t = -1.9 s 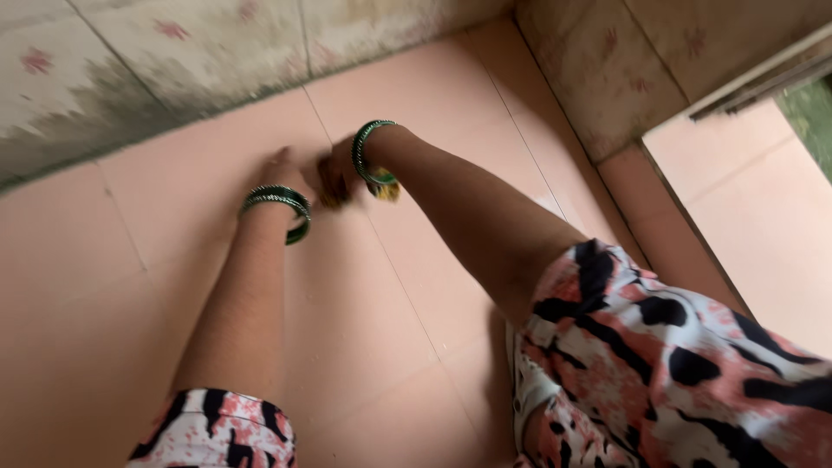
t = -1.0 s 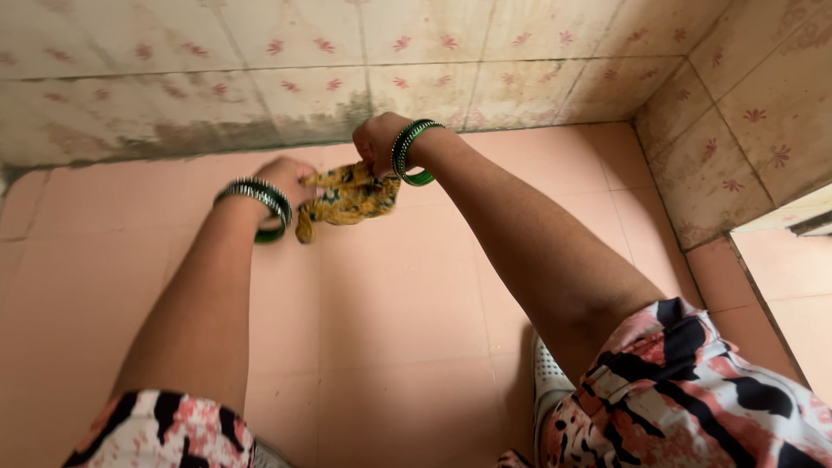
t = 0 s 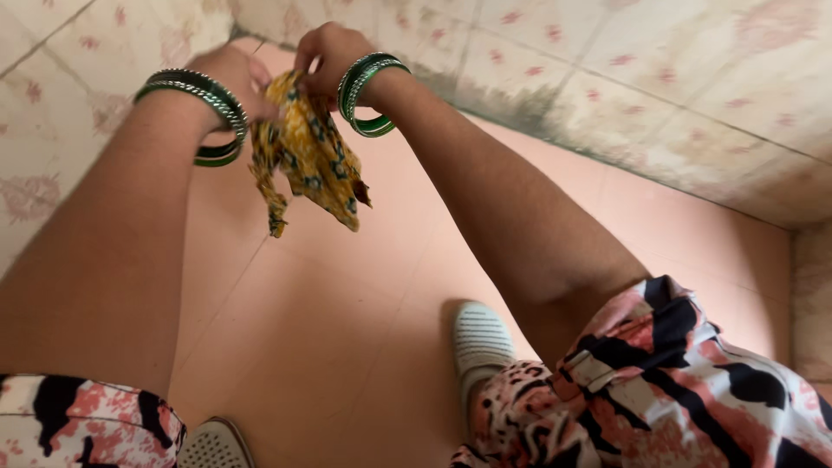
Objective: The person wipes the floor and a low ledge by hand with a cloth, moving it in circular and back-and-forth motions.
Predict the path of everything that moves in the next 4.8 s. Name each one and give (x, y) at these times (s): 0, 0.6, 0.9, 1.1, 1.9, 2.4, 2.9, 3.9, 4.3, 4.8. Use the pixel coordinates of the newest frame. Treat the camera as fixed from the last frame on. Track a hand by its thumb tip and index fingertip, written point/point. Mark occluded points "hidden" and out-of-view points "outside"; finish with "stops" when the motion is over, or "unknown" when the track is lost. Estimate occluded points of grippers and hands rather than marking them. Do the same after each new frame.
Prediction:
yellow patterned cloth: (306, 149) (275, 217) (284, 181) (267, 164) (227, 121) (107, 235) (124, 209) (68, 279) (181, 170) (85, 254)
left hand: (281, 116)/(261, 99) (244, 197)/(248, 191) (309, 205)/(308, 188) (298, 169)/(286, 160) (247, 137)/(248, 118) (150, 244)/(124, 228) (168, 190)/(133, 194) (150, 236)/(112, 241) (224, 182)/(219, 179) (125, 265)/(101, 251)
right hand: (306, 90)/(305, 80) (281, 185)/(276, 174) (316, 169)/(313, 156) (313, 184)/(328, 158) (296, 182)/(316, 155) (297, 175)/(315, 148) (302, 175)/(319, 149) (288, 201)/(303, 176) (238, 220)/(247, 188) (241, 219)/(247, 189)

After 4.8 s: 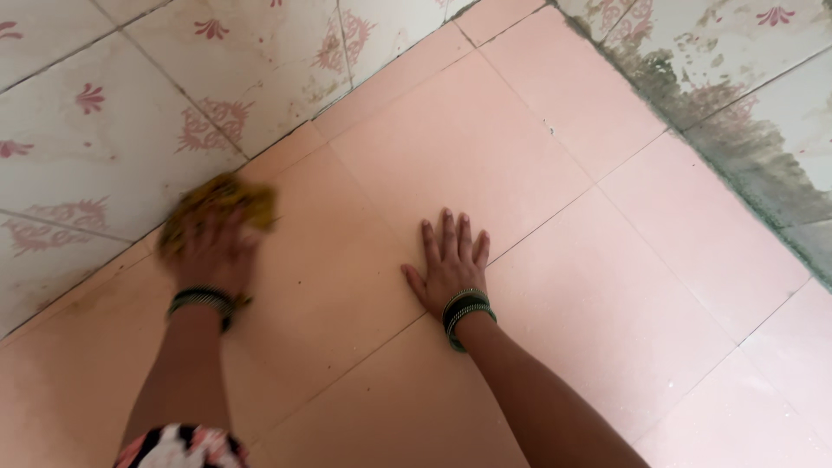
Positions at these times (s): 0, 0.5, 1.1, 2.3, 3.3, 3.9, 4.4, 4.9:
yellow patterned cloth: (217, 212) (304, 264) (318, 208) (329, 377) (233, 202) (329, 137) (200, 258) (304, 297)
left hand: (253, 243)/(234, 210) (355, 294)/(331, 262) (368, 249)/(353, 213) (382, 399)/(366, 359) (312, 158)/(295, 151) (351, 176)/(353, 148) (285, 253)/(274, 234) (342, 329)/(337, 300)
right hand: (405, 265)/(429, 219) (423, 266)/(430, 229) (422, 269)/(427, 233) (499, 399)/(500, 356) (375, 317)/(372, 273) (375, 327)/(370, 284) (431, 297)/(433, 262) (509, 370)/(517, 333)

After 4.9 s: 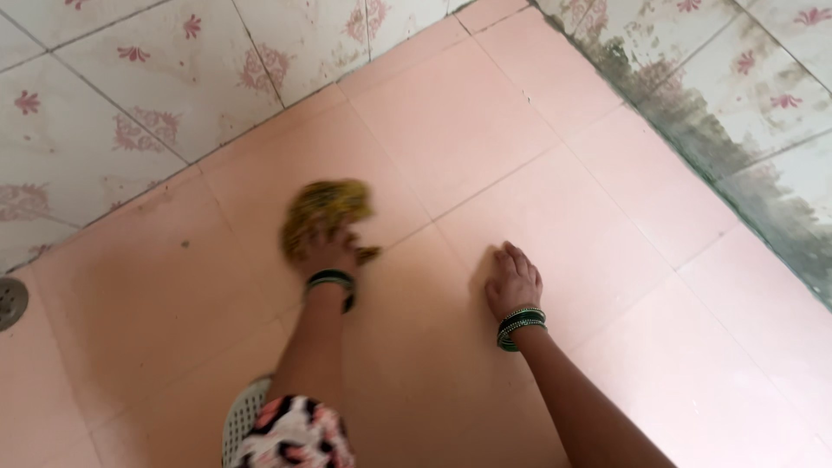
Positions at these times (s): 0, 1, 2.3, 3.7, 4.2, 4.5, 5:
yellow patterned cloth: (325, 214) (392, 339) (422, 284) (446, 409) (541, 314) (466, 409) (504, 326)
left hand: (354, 242)/(352, 223) (360, 254)/(372, 249) (337, 305)/(357, 287) (444, 319)/(460, 314) (479, 313)/(492, 318) (479, 303)/(486, 309) (480, 284)/(493, 284)
right hand: (492, 282)/(499, 252) (404, 391)/(387, 367) (441, 315)/(433, 299) (433, 466)/(431, 453) (513, 357)/(525, 346) outside (514, 317)/(544, 287)

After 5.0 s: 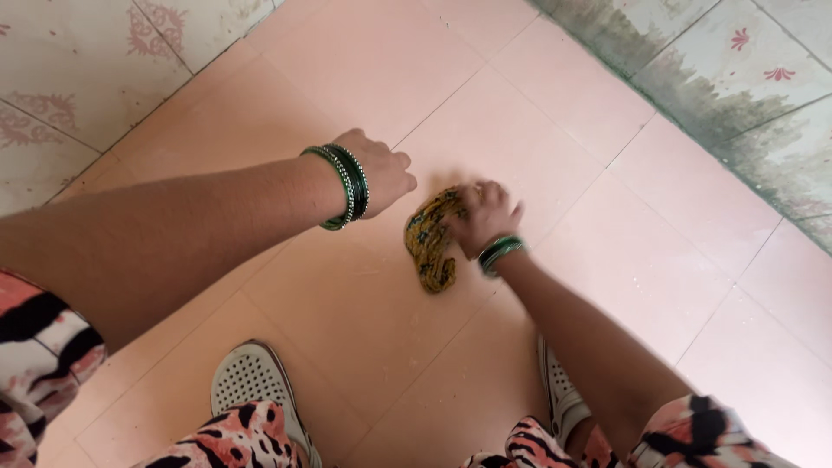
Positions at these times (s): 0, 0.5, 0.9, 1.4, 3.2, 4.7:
yellow patterned cloth: (433, 237) (405, 204) (519, 165) (381, 108) (388, 91) (481, 185)
left hand: (376, 193)/(395, 192) (340, 199)/(357, 197) (304, 171)/(319, 152) (313, 150)/(281, 132) (328, 141)/(292, 125) (349, 234)/(315, 209)
right hand: (439, 225)/(462, 189) (428, 238)/(421, 226) (463, 175)/(477, 161) (374, 142)/(385, 98) (384, 136)/(380, 119) (465, 218)/(473, 186)

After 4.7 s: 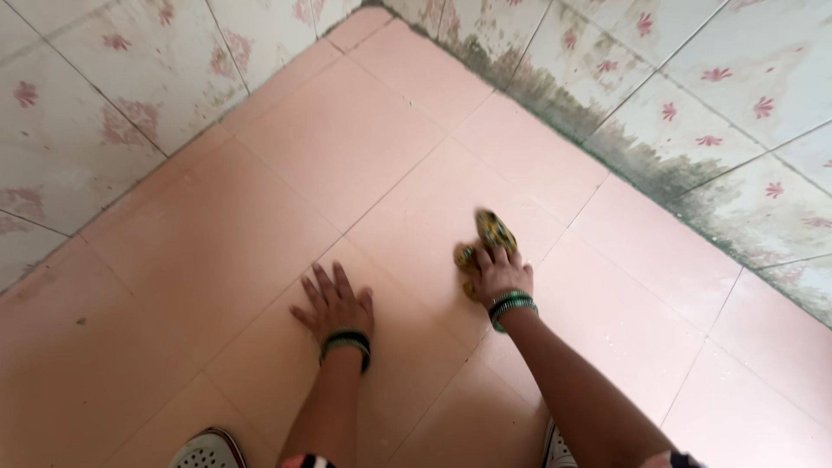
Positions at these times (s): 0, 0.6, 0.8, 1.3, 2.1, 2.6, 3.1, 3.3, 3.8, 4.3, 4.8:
yellow patterned cloth: (486, 247) (455, 323) (502, 272) (471, 277) (630, 280) (496, 285) (680, 307) (657, 294) (507, 290) (587, 334) (491, 329)
left hand: (365, 287)/(333, 262) (422, 298)/(412, 292) (464, 277)/(457, 269) (432, 346)/(406, 298) (423, 357)/(410, 299) (466, 343)/(443, 270) (470, 344)/(443, 261) (471, 345)/(443, 260) (453, 340)/(442, 277) (502, 345)/(513, 301) (563, 406)/(610, 345)
right hand: (472, 275)/(479, 247) (480, 290)/(473, 289) (537, 252)/(527, 253) (500, 281)/(486, 268) (610, 313)/(649, 299) (481, 336)/(486, 303) (655, 327)/(689, 328) (599, 290)/(632, 284) (520, 331)/(530, 305) (572, 355)/(583, 347) (514, 347)/(530, 317)

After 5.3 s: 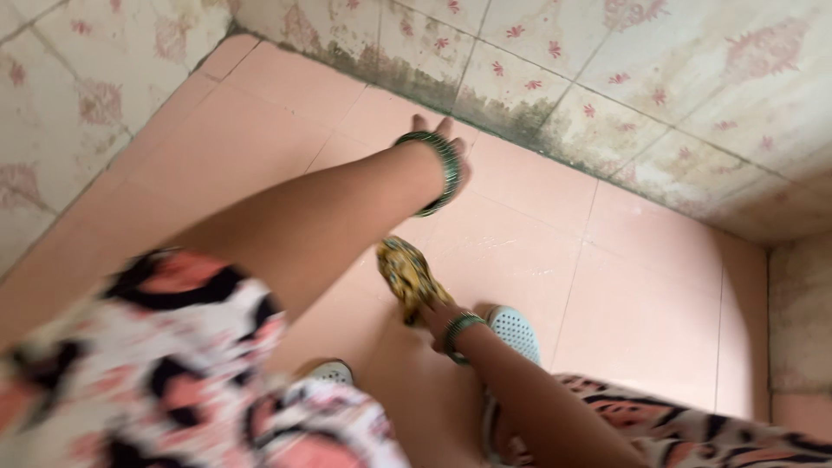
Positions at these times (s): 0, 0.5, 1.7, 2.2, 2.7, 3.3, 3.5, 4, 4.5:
yellow patterned cloth: (410, 276) (420, 282) (580, 224) (310, 281) (537, 182) (424, 137) (384, 121) (511, 192) (556, 226)
left hand: (428, 197)/(468, 174) (501, 233)/(534, 224) (473, 184)/(489, 195) (441, 132)/(441, 128) (386, 125)/(395, 119) (376, 128)/(382, 124) (366, 134)/(371, 129) (400, 151)/(406, 147) (467, 230)/(482, 223)
right hand: (435, 340)/(425, 304) (417, 339)/(412, 314) (574, 246)/(569, 256) (339, 316)/(327, 307) (517, 212)/(525, 202) (317, 233)/(291, 208) (396, 169)/(387, 139) (485, 227)/(487, 200) (553, 282)/(563, 256)

